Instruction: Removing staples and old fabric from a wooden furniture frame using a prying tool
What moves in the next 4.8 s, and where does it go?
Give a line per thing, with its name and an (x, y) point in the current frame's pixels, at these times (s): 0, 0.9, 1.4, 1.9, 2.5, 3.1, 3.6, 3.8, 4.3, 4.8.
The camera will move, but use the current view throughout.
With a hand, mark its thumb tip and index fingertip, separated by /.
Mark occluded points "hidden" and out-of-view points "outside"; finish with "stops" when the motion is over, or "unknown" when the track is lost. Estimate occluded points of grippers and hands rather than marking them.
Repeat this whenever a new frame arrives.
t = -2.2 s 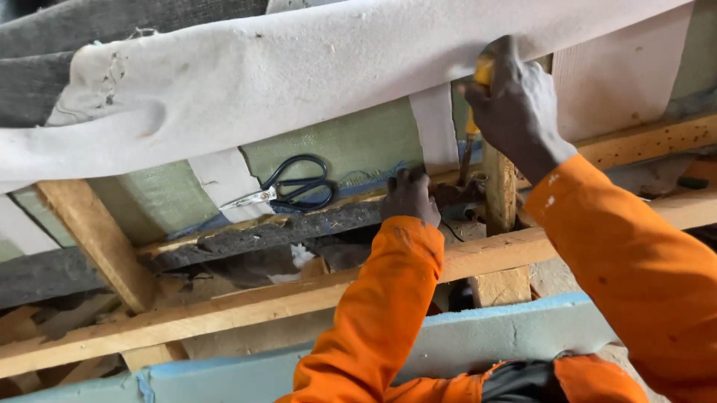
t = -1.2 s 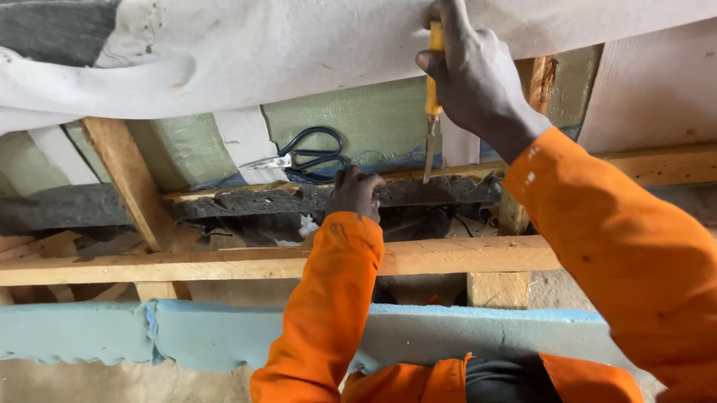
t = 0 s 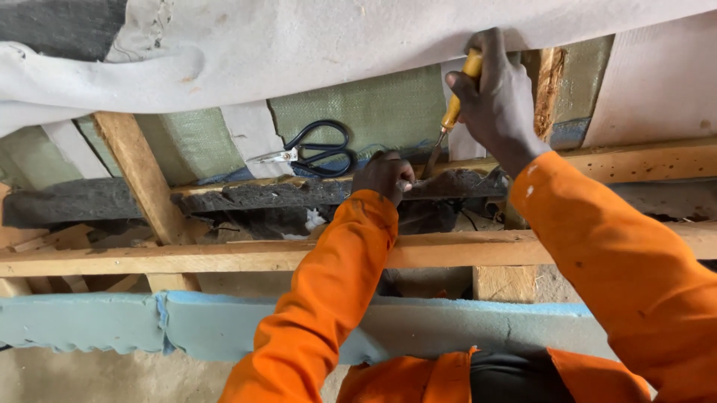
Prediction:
yellow-handled prying tool: (453, 112) (480, 137) (453, 108) (469, 102) (431, 107) (397, 112) (442, 118) (417, 112) (456, 155) (441, 121)
left hand: (394, 185)/(410, 185) (405, 179)/(406, 180) (386, 188)/(375, 168) (377, 178)/(366, 170) (376, 176)/(362, 174) (374, 168)/(361, 169) (372, 172)/(369, 167) (375, 167)/(364, 168) (370, 164)/(364, 168) (378, 178)/(373, 178)
right hand: (453, 69)/(470, 52) (519, 96)/(523, 110) (426, 150)/(438, 146) (452, 149)/(447, 153) (405, 147)/(423, 142) (387, 135)/(396, 139) (415, 146)/(419, 144) (402, 142)/(411, 145) (427, 178)/(430, 188) (422, 156)/(425, 156)

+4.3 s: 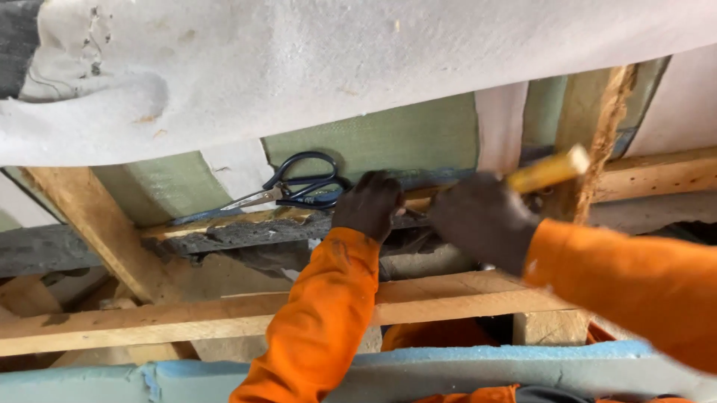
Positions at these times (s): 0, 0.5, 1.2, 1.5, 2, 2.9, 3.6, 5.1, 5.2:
yellow-handled prying tool: (499, 188) (482, 150) (462, 130) (522, 222) (558, 235) (502, 159) (495, 156) (468, 156) (476, 179)
left hand: (394, 201)/(390, 208) (407, 219)/(401, 218) (411, 214)/(396, 217) (413, 216)/(405, 210) (398, 253)/(397, 242) (400, 224)/(392, 230) (399, 226)/(396, 227) (403, 216)/(397, 223) (400, 218)/(394, 225)
right hand: (464, 214)/(468, 226) (458, 190)/(461, 190) (440, 180)/(443, 175) (477, 232)/(481, 232) (538, 241)/(515, 237) (499, 178)/(493, 175) (487, 179)/(488, 182) (453, 175)/(462, 179) (466, 193)/(471, 199)

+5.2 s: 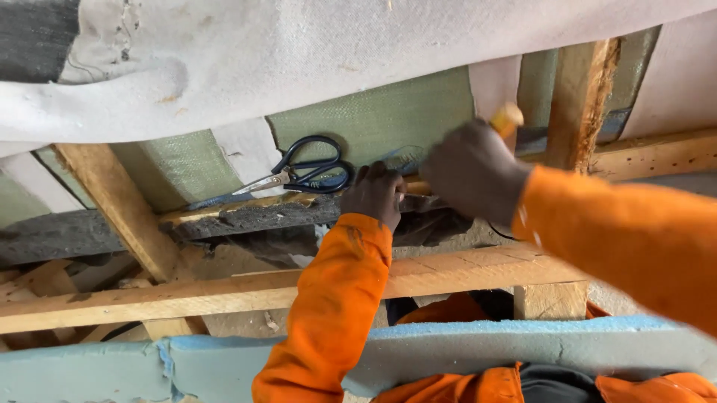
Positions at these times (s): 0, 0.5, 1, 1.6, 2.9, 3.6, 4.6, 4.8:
yellow-handled prying tool: (470, 154) (490, 167) (465, 186) (459, 273) (479, 160) (465, 162) (453, 219) (443, 241)
left hand: (398, 195)/(392, 201) (401, 195)/(395, 201) (418, 198)/(409, 195) (399, 218)/(431, 227) (396, 203)/(396, 206) (390, 199)/(393, 201) (396, 201)/(393, 202) (395, 203)/(392, 204)
right hand: (461, 168)/(466, 175) (470, 183)/(477, 180) (441, 200)/(446, 202) (443, 280)/(434, 254) (496, 141)/(491, 143) (480, 128)/(481, 134) (471, 227)/(479, 225) (457, 254)/(462, 251)

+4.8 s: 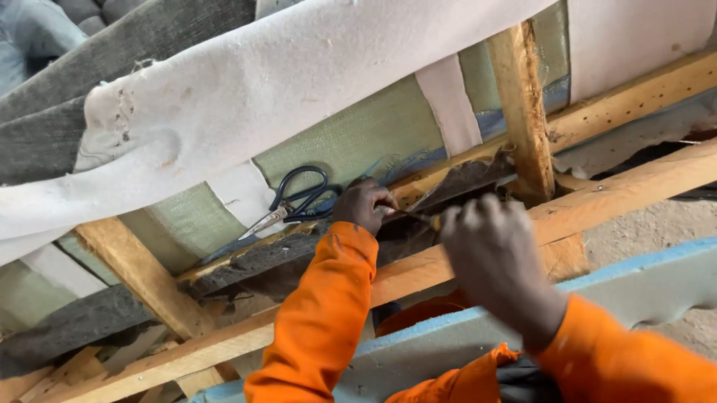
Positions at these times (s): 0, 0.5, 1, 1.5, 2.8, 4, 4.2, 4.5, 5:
yellow-handled prying tool: (444, 224) (437, 149) (459, 154) (459, 158) (498, 177) (472, 166) (444, 141) (438, 143) (429, 131)
left hand: (394, 206)/(392, 207) (383, 197)/(390, 196) (384, 192)/(392, 192) (385, 190)/(393, 188) (467, 169)/(481, 165) (376, 212)/(382, 191) (366, 217)/(371, 189) (373, 213)/(373, 197) (371, 206)/(369, 207)
right hand: (460, 232)/(464, 229) (446, 125)/(430, 130) (459, 152)/(461, 143) (466, 156)/(463, 147) (525, 171)/(530, 155) (499, 150)/(500, 135) (468, 106)/(456, 101) (466, 106)/(452, 102) (453, 83)/(450, 83)

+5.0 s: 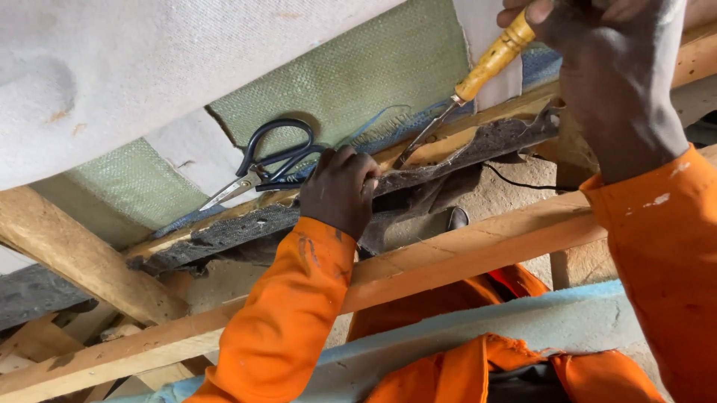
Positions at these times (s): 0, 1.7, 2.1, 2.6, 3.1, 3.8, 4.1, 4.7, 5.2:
yellow-handled prying tool: (473, 85) (402, 97) (435, 126) (451, 145) (453, 131) (502, 125) (485, 110) (467, 108) (379, 296)
left hand: (372, 179)/(371, 180) (365, 178)/(367, 180) (366, 181)/(369, 184) (365, 188)/(367, 189) (364, 187)/(368, 187) (378, 194)/(380, 183) (385, 177)/(381, 184) (379, 176)/(378, 186) (379, 188)/(385, 186)
right hand: (526, 6)/(524, 5) (410, 24)/(388, 28) (440, 89)/(447, 90) (471, 118)/(475, 114) (473, 103)/(473, 106) (539, 102)/(537, 96) (510, 70)/(510, 72) (487, 70)/(487, 71) (389, 327)/(386, 315)

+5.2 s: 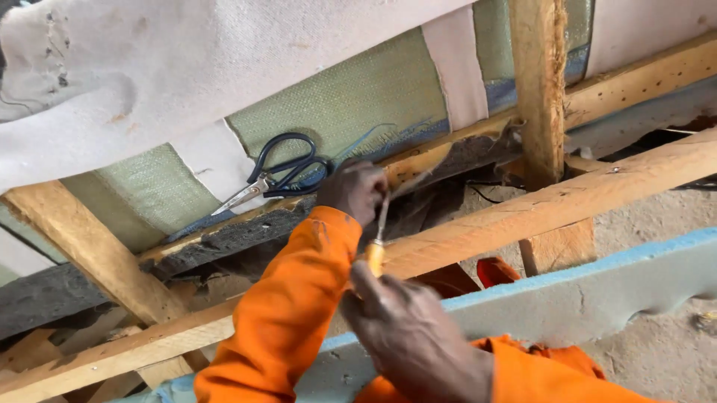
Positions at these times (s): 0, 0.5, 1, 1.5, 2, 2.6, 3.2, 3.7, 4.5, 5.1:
yellow-handled prying tool: (375, 253) (447, 119) (447, 127) (456, 134) (456, 138) (460, 122) (409, 134) (422, 146) stops
left hand: (376, 192)/(382, 189) (369, 187)/(379, 190) (376, 194)/(381, 190) (373, 182)/(377, 183) (366, 186)/(371, 184) (378, 200)/(375, 201) (375, 193)/(367, 191) (364, 195)/(359, 190) (359, 214)/(359, 213) (368, 198)/(360, 199)
right hand: (384, 287)/(382, 277) (461, 66)/(465, 85) (449, 84)/(480, 63) (470, 85)/(497, 84) (469, 86)/(498, 86) (491, 75)/(510, 69) (439, 150)/(451, 84) (393, 189)/(401, 195) (388, 206)/(409, 204) (392, 187)/(405, 194)

